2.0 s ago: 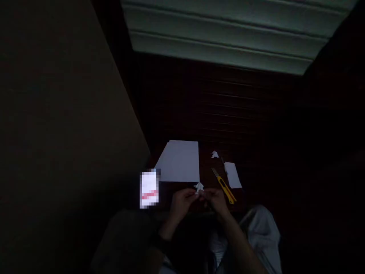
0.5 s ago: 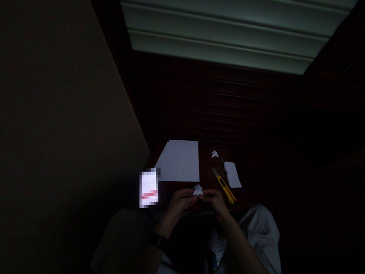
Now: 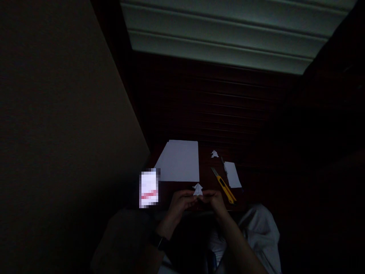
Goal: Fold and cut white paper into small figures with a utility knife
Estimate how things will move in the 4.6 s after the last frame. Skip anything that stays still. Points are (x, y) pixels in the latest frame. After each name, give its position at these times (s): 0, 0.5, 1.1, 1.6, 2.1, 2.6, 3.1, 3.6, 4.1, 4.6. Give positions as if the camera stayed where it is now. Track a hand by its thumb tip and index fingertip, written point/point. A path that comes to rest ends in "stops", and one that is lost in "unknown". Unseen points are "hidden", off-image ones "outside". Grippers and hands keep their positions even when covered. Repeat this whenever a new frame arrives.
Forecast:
left hand: (197, 197)/(197, 194) (194, 195)/(195, 191) (195, 194)/(196, 192) (195, 193)/(196, 191) (196, 194)/(196, 192) (200, 199)/(200, 186) (202, 199)/(202, 192) stops
right hand: (200, 197)/(199, 195) (204, 194)/(199, 193) (200, 196)/(198, 193) (202, 196)/(199, 192) (204, 202)/(201, 194) (207, 193)/(206, 191) (206, 194)/(205, 194) (206, 194)/(205, 191) (206, 196)/(207, 193) (206, 193)/(207, 193)

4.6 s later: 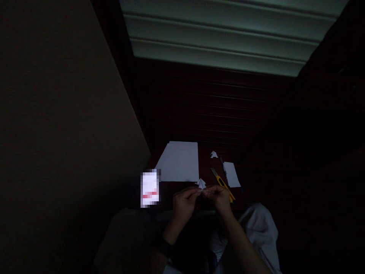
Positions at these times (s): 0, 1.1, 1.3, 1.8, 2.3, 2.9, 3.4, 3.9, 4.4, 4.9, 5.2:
white folded paper figure: (201, 185) (202, 184) (202, 183) (203, 182) (200, 183) (201, 187) (202, 188) (202, 191) (203, 194) (207, 203) (206, 204)
left hand: (199, 192)/(202, 191) (201, 193)/(201, 190) (202, 193)/(200, 185) (201, 193)/(199, 182) (198, 189)/(199, 186) (200, 194)/(199, 191) (199, 196)/(198, 193) (199, 196)/(198, 193) (199, 198)/(199, 195) (201, 199)/(204, 196) (202, 203)/(202, 195)
right hand: (205, 192)/(206, 192) (204, 191)/(204, 190) (206, 191)/(206, 190) (206, 190)/(206, 189) (204, 194)/(205, 188) (204, 194)/(204, 190) (205, 195)/(205, 193) (205, 196)/(206, 197) (211, 191)/(205, 192) (205, 198)/(205, 197) (205, 200)/(204, 201)

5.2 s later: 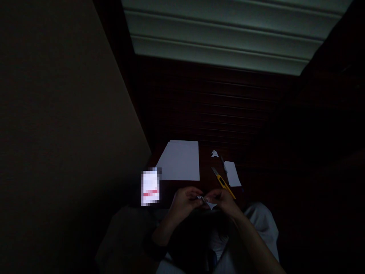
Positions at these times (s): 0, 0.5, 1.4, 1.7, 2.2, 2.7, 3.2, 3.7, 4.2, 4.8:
white folded paper figure: (208, 202) (206, 202) (205, 203) (202, 209) (201, 207) (200, 205) (200, 204) (197, 193) (200, 193) (199, 206)
left hand: (204, 201)/(203, 194) (204, 202)/(203, 192) (202, 194)/(203, 196) (202, 198)/(200, 206) (199, 197)/(199, 208) (198, 194)/(198, 206) (199, 195)/(199, 206) (197, 194)/(196, 198) (198, 191)/(198, 191) (199, 200)/(198, 191)
right hand: (207, 199)/(205, 199) (207, 198)/(205, 202) (205, 196)/(206, 203) (201, 202)/(203, 207) (203, 205)/(200, 207) (203, 202)/(202, 213) (207, 195)/(201, 200) (198, 200)/(199, 196) (200, 197)/(202, 198) (200, 206)/(202, 200)

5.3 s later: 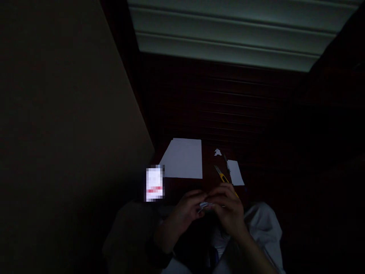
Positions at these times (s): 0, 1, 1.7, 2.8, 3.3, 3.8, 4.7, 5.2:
white folded paper figure: (203, 205) (209, 201) (208, 203) (205, 202) (207, 200) (205, 197) (206, 202) (207, 200)
left hand: (204, 195)/(207, 195) (202, 202)/(209, 201) (207, 208)/(213, 206) (205, 199)/(207, 204) (208, 198)/(208, 204) (205, 193)/(204, 198) (207, 194)/(204, 202) (203, 186)/(206, 192)
right hand: (210, 202)/(207, 204) (208, 204)/(211, 202) (210, 205)/(207, 204) (205, 207)/(206, 204) (207, 209)/(209, 204) (205, 199)/(208, 198) (205, 208)/(210, 210) (204, 205)/(217, 210)

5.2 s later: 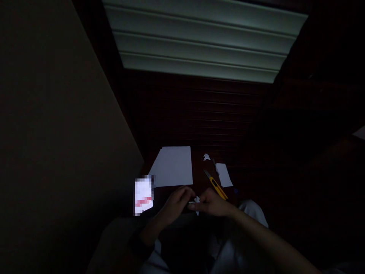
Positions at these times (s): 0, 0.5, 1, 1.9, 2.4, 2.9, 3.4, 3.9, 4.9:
white folded paper figure: (196, 204) (190, 199) (190, 195) (192, 188) (193, 189) (193, 190) (195, 188) (194, 189) (194, 192)
slim pen: (216, 165) (216, 165) (216, 165) (216, 165) (216, 165) (216, 165) (216, 165) (215, 165) (214, 175)
left hand: (191, 191)/(194, 197) (187, 183)/(195, 190) (187, 188)/(190, 197) (191, 189)/(191, 187) (192, 193)/(191, 191) (194, 193)/(192, 190) (192, 193)/(196, 190) (192, 195)/(195, 191) (196, 195)/(195, 186)
right hand: (193, 209)/(206, 212) (189, 203)/(197, 213) (193, 198)/(197, 197) (195, 188)/(196, 182) (198, 190)/(197, 185) (198, 194)/(197, 185) (200, 193)/(196, 187) (215, 167)/(217, 163) (214, 174)/(210, 170)

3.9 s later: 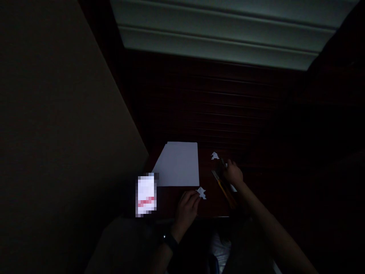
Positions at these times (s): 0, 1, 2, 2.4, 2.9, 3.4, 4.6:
slim pen: (225, 166) (225, 179) (218, 181) (214, 181) (214, 185) (216, 188) (216, 195)
left hand: (199, 199)/(203, 194) (203, 198)/(202, 189) (202, 194)/(203, 187) (201, 195)/(204, 192) (208, 202)/(204, 203) (202, 209)/(205, 199) (205, 213)/(206, 201)
right hand: (225, 168)/(227, 163) (226, 178)/(220, 173) (216, 189)/(212, 177) (209, 185)/(207, 183) (216, 187)/(213, 188) (217, 181)/(209, 185) (208, 190)/(208, 193)

